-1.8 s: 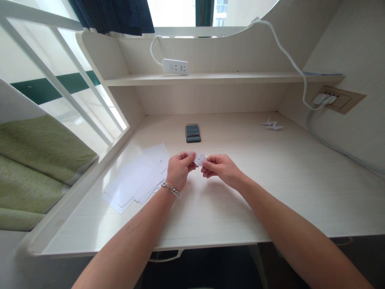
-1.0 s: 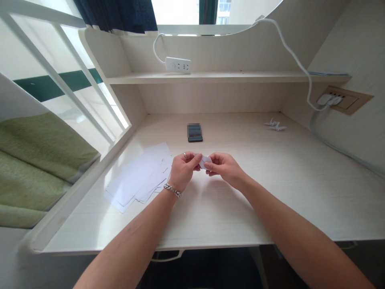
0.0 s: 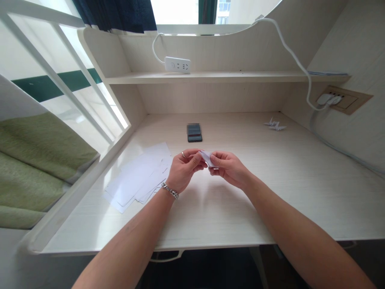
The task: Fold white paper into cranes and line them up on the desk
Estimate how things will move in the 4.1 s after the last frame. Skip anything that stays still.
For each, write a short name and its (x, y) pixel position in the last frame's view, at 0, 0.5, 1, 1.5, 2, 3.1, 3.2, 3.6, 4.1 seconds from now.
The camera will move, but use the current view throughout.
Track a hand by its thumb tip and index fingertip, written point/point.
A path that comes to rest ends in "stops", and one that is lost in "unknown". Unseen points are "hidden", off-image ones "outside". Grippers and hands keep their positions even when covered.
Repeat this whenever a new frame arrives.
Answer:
left hand: (203, 155)/(203, 153) (204, 155)/(202, 154) (206, 159)/(202, 158) (210, 163)/(203, 160) (209, 161)/(200, 159) (206, 161)/(203, 165) (205, 160)/(202, 164) (207, 159)/(205, 165) (206, 157)/(201, 163)
right hand: (211, 156)/(210, 163) (210, 156)/(211, 164) (209, 157)/(208, 164) (207, 157)/(207, 160) (205, 158)/(203, 164) (206, 161)/(206, 157) (207, 160)/(208, 154) (207, 157)/(209, 153) (204, 160)/(205, 166)

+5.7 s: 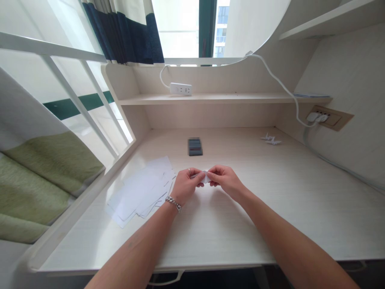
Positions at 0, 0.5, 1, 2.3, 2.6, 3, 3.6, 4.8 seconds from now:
left hand: (208, 174)/(205, 176) (206, 173)/(203, 169) (206, 171)/(202, 165) (208, 177)/(204, 176) (207, 177)/(204, 175) (207, 178)/(206, 175) (208, 179)/(206, 177) (208, 177)/(204, 173)
right hand: (206, 173)/(208, 177) (208, 173)/(206, 169) (208, 173)/(205, 168) (206, 176)/(205, 175) (206, 176)/(204, 175) (207, 177)/(206, 174) (206, 176)/(206, 175) (206, 175)/(209, 174)

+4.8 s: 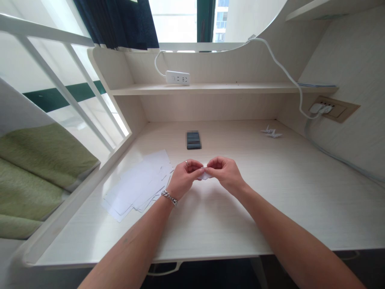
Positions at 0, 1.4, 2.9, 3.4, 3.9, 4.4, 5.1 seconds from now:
left hand: (206, 171)/(201, 167) (197, 169)/(197, 163) (205, 173)/(203, 170) (205, 173)/(204, 172) (204, 170)/(199, 165) (203, 171)/(199, 167) (200, 170)/(199, 163)
right hand: (204, 169)/(207, 168) (212, 163)/(207, 162) (204, 172)/(203, 170) stops

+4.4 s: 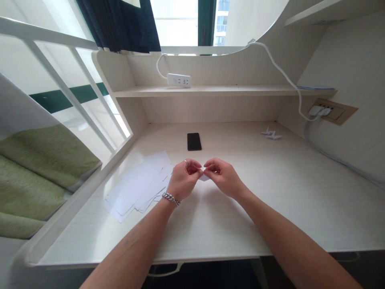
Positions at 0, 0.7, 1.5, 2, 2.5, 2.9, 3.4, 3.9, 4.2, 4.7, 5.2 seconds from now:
small folded white paper: (203, 174) (203, 173) (205, 174) (206, 175) (201, 166) (195, 162) (197, 163) (203, 169) stops
left hand: (204, 172)/(200, 168) (201, 171)/(200, 164) (202, 170)/(202, 174) (204, 173)/(204, 177) (200, 164)/(200, 169) (196, 160)/(194, 164) (202, 166)/(199, 170) (203, 167)/(200, 163) (204, 168)/(200, 164) (205, 168)/(201, 166) (205, 170)/(203, 168)
right hand: (205, 172)/(205, 169) (207, 172)/(206, 169) (209, 170)/(206, 167) (208, 161)/(204, 163) (197, 139)/(196, 141) (205, 140)/(200, 148) (198, 166)/(201, 169) (207, 168)/(206, 173) (205, 168)/(203, 164) (205, 169)/(203, 165) (204, 170)/(204, 168)

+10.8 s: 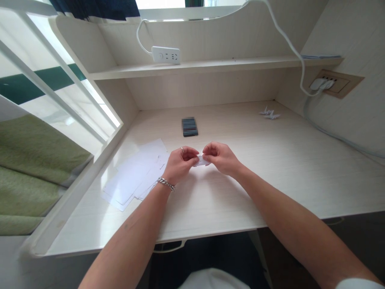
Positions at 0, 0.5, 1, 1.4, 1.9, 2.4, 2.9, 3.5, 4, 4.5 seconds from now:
left hand: (201, 160)/(198, 155) (201, 161)/(199, 156) (197, 160)/(197, 154) (199, 157)/(198, 153) (198, 152)/(197, 151) (197, 154)/(195, 149) (203, 159)/(201, 157) stops
right hand: (202, 157)/(204, 154) (204, 161)/(201, 155) (207, 157)/(203, 149) (210, 151)/(205, 147) (201, 152)/(196, 151) (202, 154)/(202, 152) (201, 159)/(201, 157) stops

